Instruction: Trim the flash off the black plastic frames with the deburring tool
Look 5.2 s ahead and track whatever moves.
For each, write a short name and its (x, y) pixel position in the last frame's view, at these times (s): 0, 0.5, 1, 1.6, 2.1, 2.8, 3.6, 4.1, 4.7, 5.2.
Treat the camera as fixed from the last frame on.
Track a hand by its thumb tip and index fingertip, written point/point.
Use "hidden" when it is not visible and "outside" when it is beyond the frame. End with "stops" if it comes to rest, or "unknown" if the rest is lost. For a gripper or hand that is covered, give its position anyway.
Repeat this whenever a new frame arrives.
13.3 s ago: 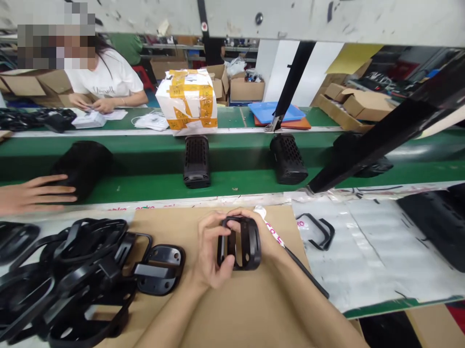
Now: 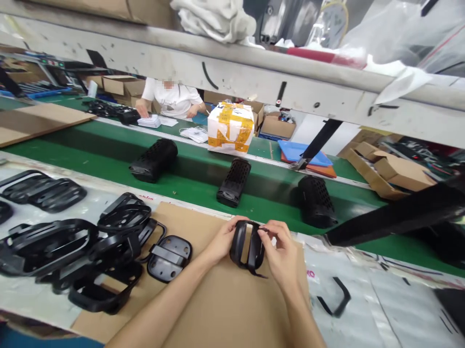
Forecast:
black plastic frame: (247, 246) (247, 250) (243, 246) (242, 241) (246, 250) (247, 244) (251, 243) (271, 240) (264, 242) (241, 243)
black U-shaped plastic strip: (254, 257) (255, 249) (251, 245) (258, 228) (255, 249) hidden hidden hidden hidden hidden
left hand: (248, 226)/(249, 228) (244, 227)/(244, 231) (242, 232)/(242, 227) (239, 220)/(240, 227) (245, 228)/(245, 234) (243, 234)/(241, 229) (239, 219)/(243, 236) (250, 234)/(256, 247) (249, 231)/(251, 245) (239, 221)/(232, 237)
right hand: (263, 229)/(262, 231) (260, 235)/(257, 232) (258, 236)/(253, 226) (265, 230)/(267, 230) (259, 235)/(260, 237) (245, 248)/(253, 221) unknown

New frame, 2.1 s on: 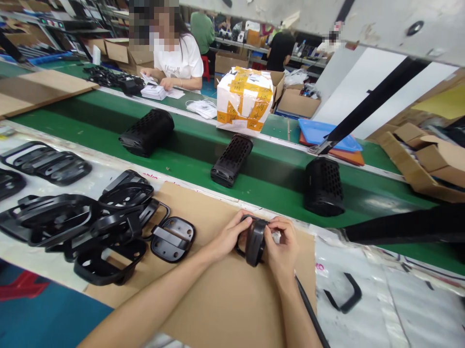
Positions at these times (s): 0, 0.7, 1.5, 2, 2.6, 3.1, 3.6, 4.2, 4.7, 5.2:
black plastic frame: (251, 240) (253, 233) (259, 234) (282, 233) (274, 235) (247, 233) (246, 226) (249, 229) stops
hammer with white-wrapped head: (297, 280) (297, 280) (297, 280) (297, 280) (297, 280) (297, 280) (294, 276) (274, 287) (264, 292) (279, 290)
left hand: (253, 218)/(252, 222) (250, 223)/(248, 217) (247, 207)/(249, 225) (259, 225)/(263, 238) (257, 221)/(258, 236) (246, 209)/(237, 225) (245, 209)/(234, 224) (250, 217)/(240, 232) stops
right hand: (267, 225)/(269, 227) (251, 239)/(262, 210) unknown

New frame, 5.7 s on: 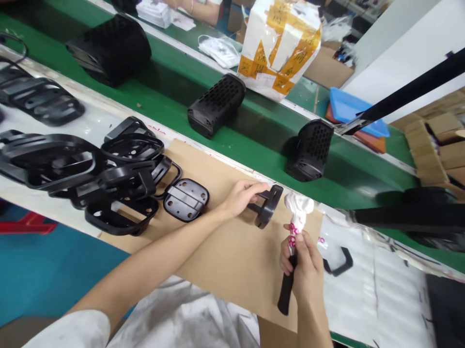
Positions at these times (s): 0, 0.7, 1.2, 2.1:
black plastic frame: (267, 205) (271, 206) (280, 214) (270, 206)
hammer with white-wrapped head: (292, 253) (293, 252) (299, 251) (277, 257)
left hand: (270, 185)/(254, 198) (269, 182)/(268, 188) (283, 208)/(265, 216) (277, 196)/(258, 206)
right hand: (294, 232)/(285, 228) (276, 232)/(278, 237) (302, 224)/(293, 225) (276, 235)/(272, 226)

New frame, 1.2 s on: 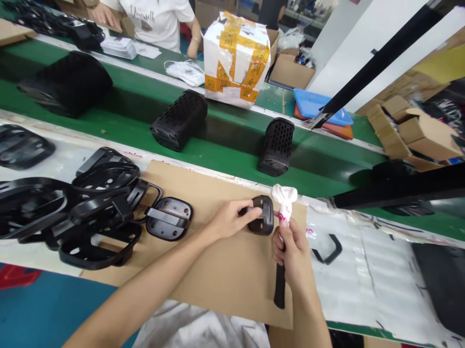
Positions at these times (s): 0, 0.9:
black plastic frame: (260, 215) (250, 208)
hammer with white-wrapped head: (282, 246) (265, 257)
left hand: (261, 208)/(248, 218) (254, 198)/(240, 210)
right hand: (281, 220)/(276, 222) (262, 235)/(259, 227)

